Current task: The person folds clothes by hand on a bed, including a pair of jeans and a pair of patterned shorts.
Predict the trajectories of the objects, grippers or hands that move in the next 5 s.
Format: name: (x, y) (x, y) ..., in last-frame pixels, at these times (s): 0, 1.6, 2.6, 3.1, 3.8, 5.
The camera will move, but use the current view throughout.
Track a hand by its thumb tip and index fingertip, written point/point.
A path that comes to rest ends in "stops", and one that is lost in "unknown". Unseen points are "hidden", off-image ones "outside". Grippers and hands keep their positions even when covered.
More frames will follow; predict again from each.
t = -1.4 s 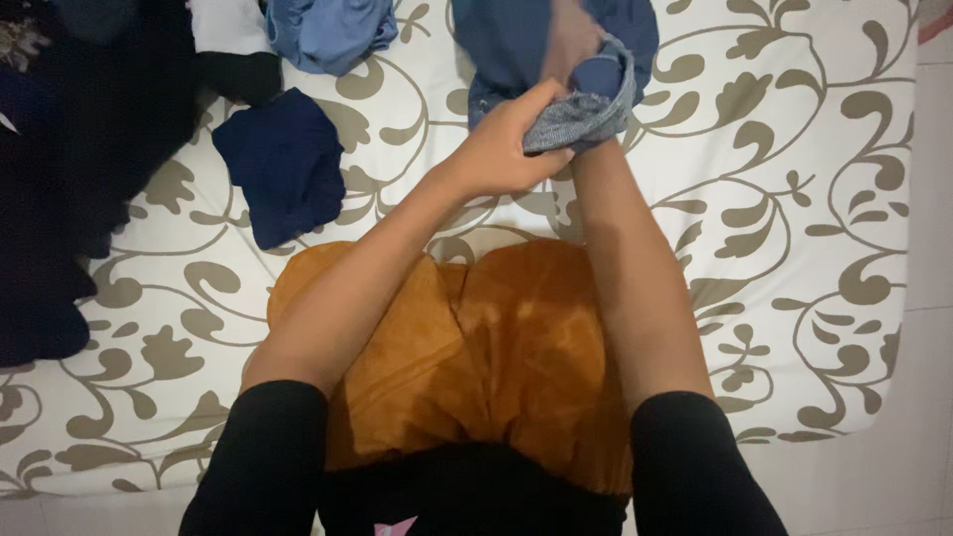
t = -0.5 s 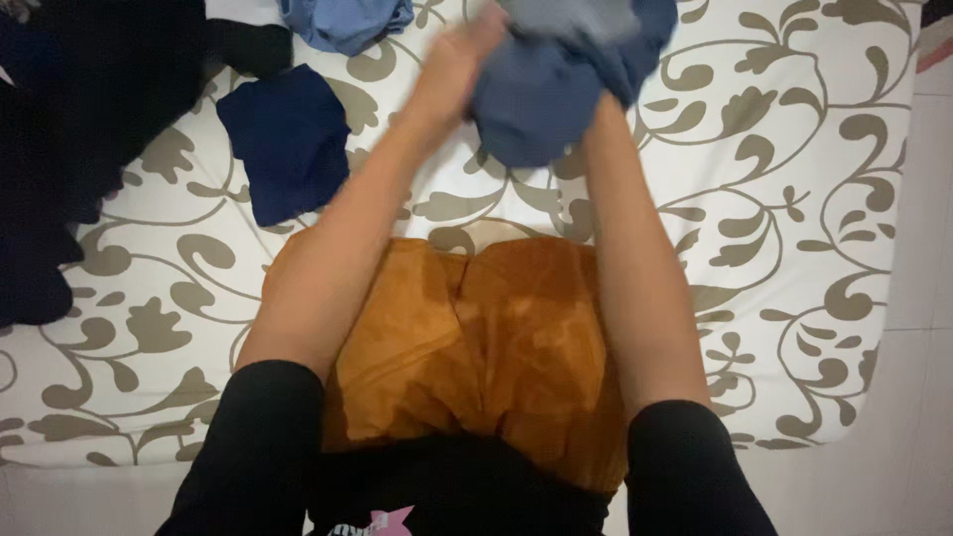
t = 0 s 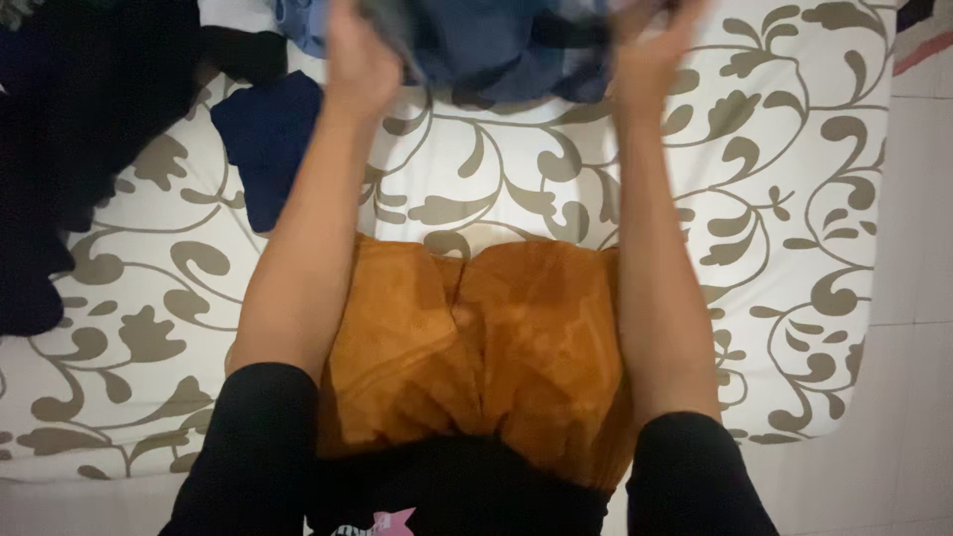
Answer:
blue jeans with grey waistband: (499, 48) (493, 53) outside outside outside outside
left hand: outside (374, 15)/outside (395, 31)/outside outside unknown

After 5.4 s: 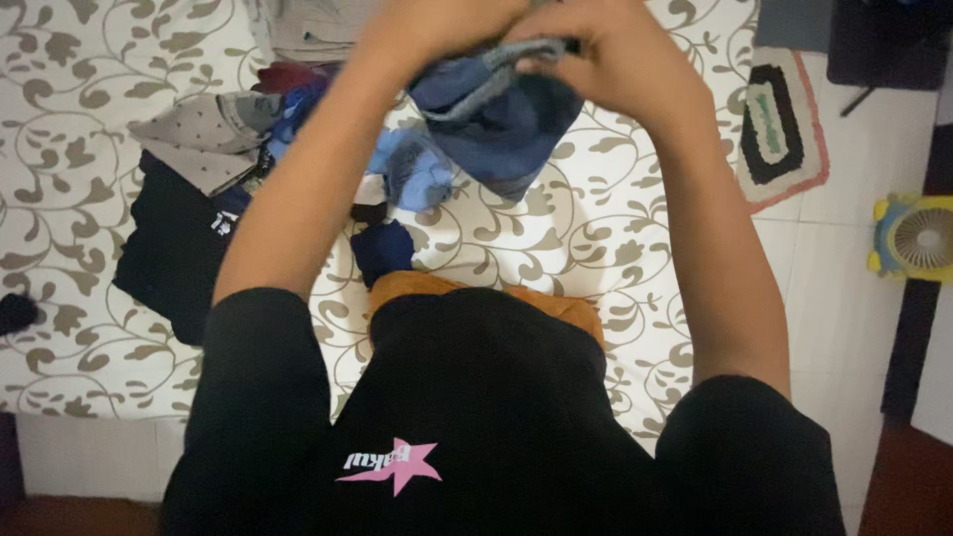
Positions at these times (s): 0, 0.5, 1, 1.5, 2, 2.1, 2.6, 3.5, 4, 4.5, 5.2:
blue jeans with grey waistband: (499, 116) (506, 137) (517, 98) (520, 106) (493, 120) (490, 110) (502, 119) (486, 148) (521, 126) (550, 109) (506, 189)
left hand: (526, 8)/(504, 8) (500, 102)/(501, 65) outside/(412, 20) (411, 35)/(403, 16) (432, 114)/(437, 86) (405, 93)/(405, 74) (388, 72)/(386, 49) (511, 59)/(505, 50) unknown
right hand: (529, 61)/(516, 37) (560, 96)/(552, 52) (604, 46)/(616, 22) (605, 106)/(623, 93) (552, 95)/(555, 73) (606, 91)/(598, 70) (630, 96)/(617, 82) (538, 108)/(531, 82) unknown

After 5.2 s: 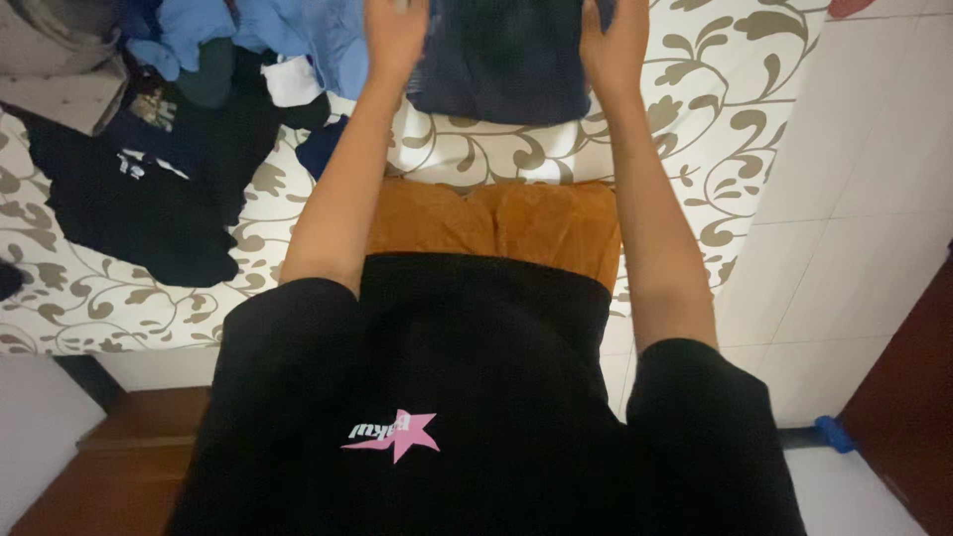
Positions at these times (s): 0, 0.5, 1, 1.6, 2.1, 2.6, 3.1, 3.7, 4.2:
blue jeans with grey waistband: (499, 60) (514, 67) (661, 74) outside stops
left hand: (439, 2)/outside (477, 96)/(438, 72) (600, 53)/(599, 40) (476, 40)/(486, 22) (159, 14)/outside outside outside outside (477, 82)/(490, 62)
right hand: (582, 12)/outside (564, 101)/(569, 86) (756, 85)/(763, 65) (528, 58)/(524, 41) (253, 42)/(245, 31) outside outside outside (544, 2)/outside

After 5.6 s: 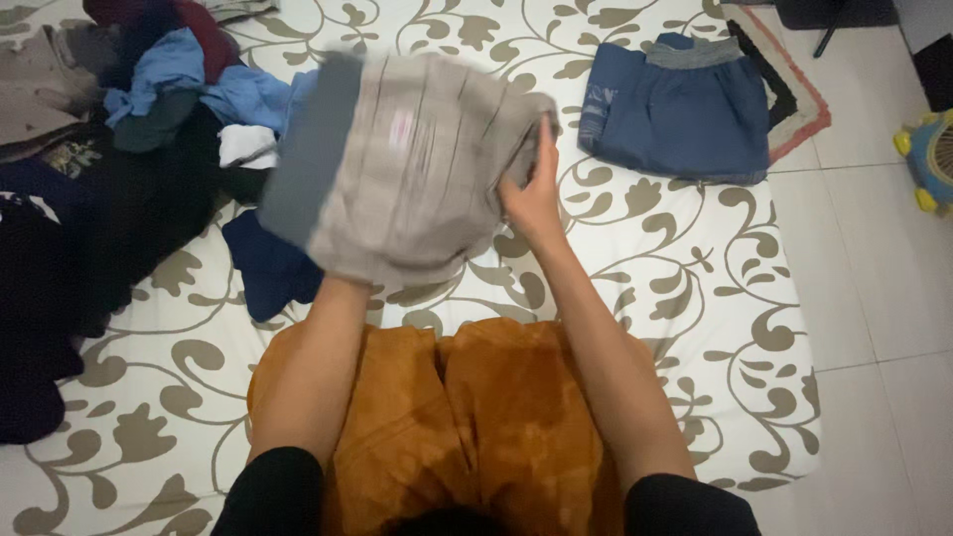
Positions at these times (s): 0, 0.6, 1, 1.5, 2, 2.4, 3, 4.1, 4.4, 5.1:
beige checked shorts with grey waistband: (417, 167) (478, 187) (455, 186) (478, 215) (459, 88) (453, 103) (457, 129) (462, 135) (478, 136) (474, 144)
left hand: (356, 168)/(386, 158) (492, 225)/(479, 193) (377, 165)/(390, 166) (458, 213)/(465, 221) (354, 131)/(362, 132) (377, 154)/(351, 129) (417, 161)/(413, 155) (425, 175)/(422, 152) (467, 228)/(464, 183) (456, 204)/(440, 164)
right hand: (508, 177)/(547, 115) (518, 233)/(538, 165) (557, 221)/(576, 185) (513, 214)/(508, 192) (562, 170)/(556, 115) (566, 183)/(559, 136) (502, 209)/(510, 180) (511, 168)/(502, 182) (494, 197)/(499, 171) (477, 185)/(482, 165)

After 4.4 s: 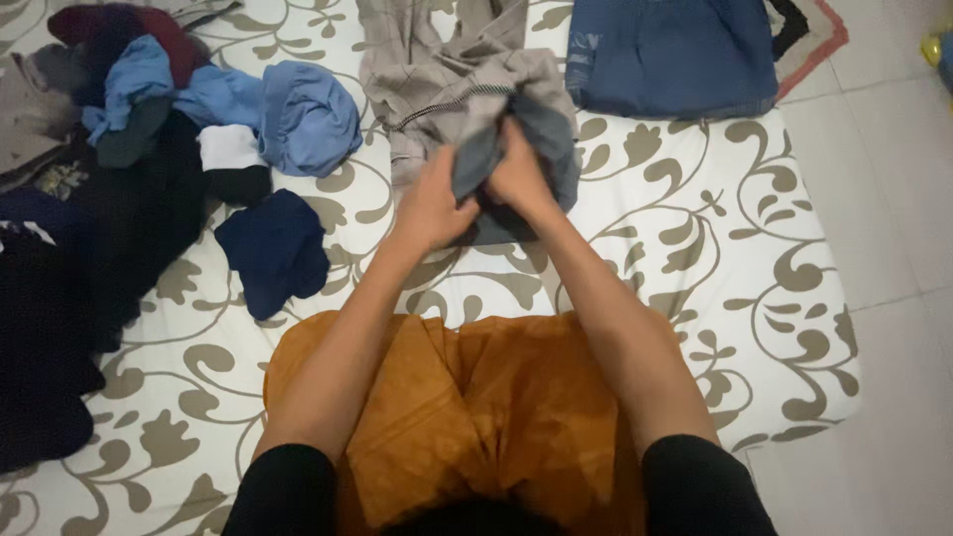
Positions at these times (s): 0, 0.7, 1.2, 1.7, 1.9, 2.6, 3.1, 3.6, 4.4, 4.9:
beige checked shorts with grey waistband: (465, 107) (460, 116) (461, 124) (483, 155) (496, 157) (497, 157) (451, 177) (426, 177) (458, 163) (429, 138)
left hand: (462, 203)/(453, 155) (446, 178)/(423, 137) (470, 211)/(465, 170) (406, 182)/(400, 156) (488, 233)/(485, 188) (495, 244)/(488, 205) (347, 171)/(356, 177) (310, 140)/(332, 142) (379, 161)/(366, 118) (467, 217)/(465, 223)
right hand: (487, 167)/(490, 140) (469, 158)/(472, 137) (471, 171)/(468, 152) (470, 195)/(457, 183) (512, 167)/(513, 155) (489, 173)/(492, 155) (450, 185)/(443, 169) (478, 146)/(472, 116) (491, 165)/(519, 92) (519, 102)/(485, 105)

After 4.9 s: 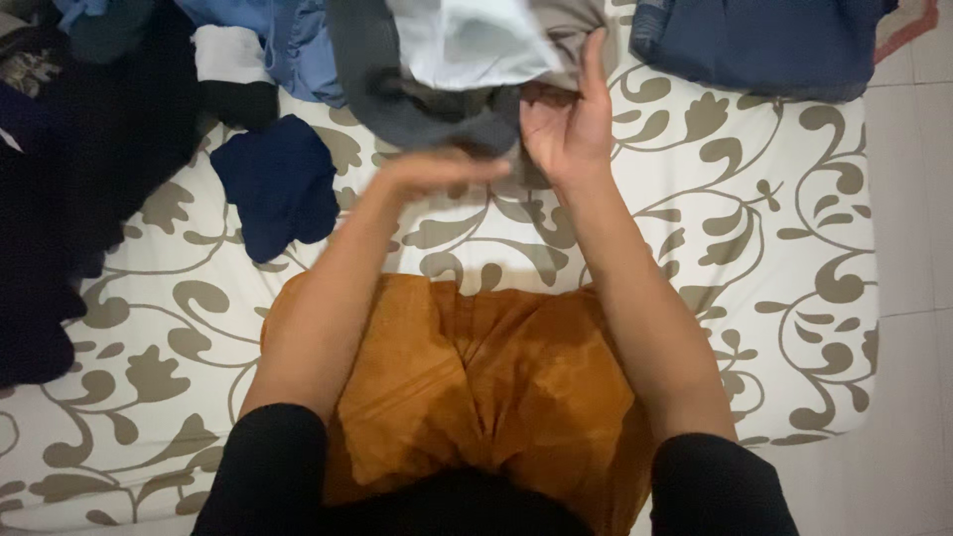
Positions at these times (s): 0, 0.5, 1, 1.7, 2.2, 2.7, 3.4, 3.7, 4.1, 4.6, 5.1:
beige checked shorts with grey waistband: (469, 63) (475, 58) (459, 51) (510, 40) (478, 68) (499, 62) (523, 80) (558, 79) (555, 67) (556, 53) (576, 91)
left hand: (499, 168)/(494, 172) (302, 55)/(270, 32) (332, 81)/(302, 50) (296, 36)/(293, 20) (403, 52)/(414, 52) (481, 105)/(454, 82) (492, 135)/(479, 97) (494, 170)/(505, 82) (531, 178)/(550, 126) (530, 144)/(534, 102) (549, 214)/(572, 167)
right hand: (596, 31)/(549, 28) (636, 28)/(674, 3) (602, 24)/outside (644, 37)/outside (556, 79)/(552, 40) (533, 94)/(541, 78) (510, 105)/(513, 95) (585, 63)/(585, 49) (530, 95)/(534, 81) (533, 81)/(537, 64) (541, 67)/(535, 48)

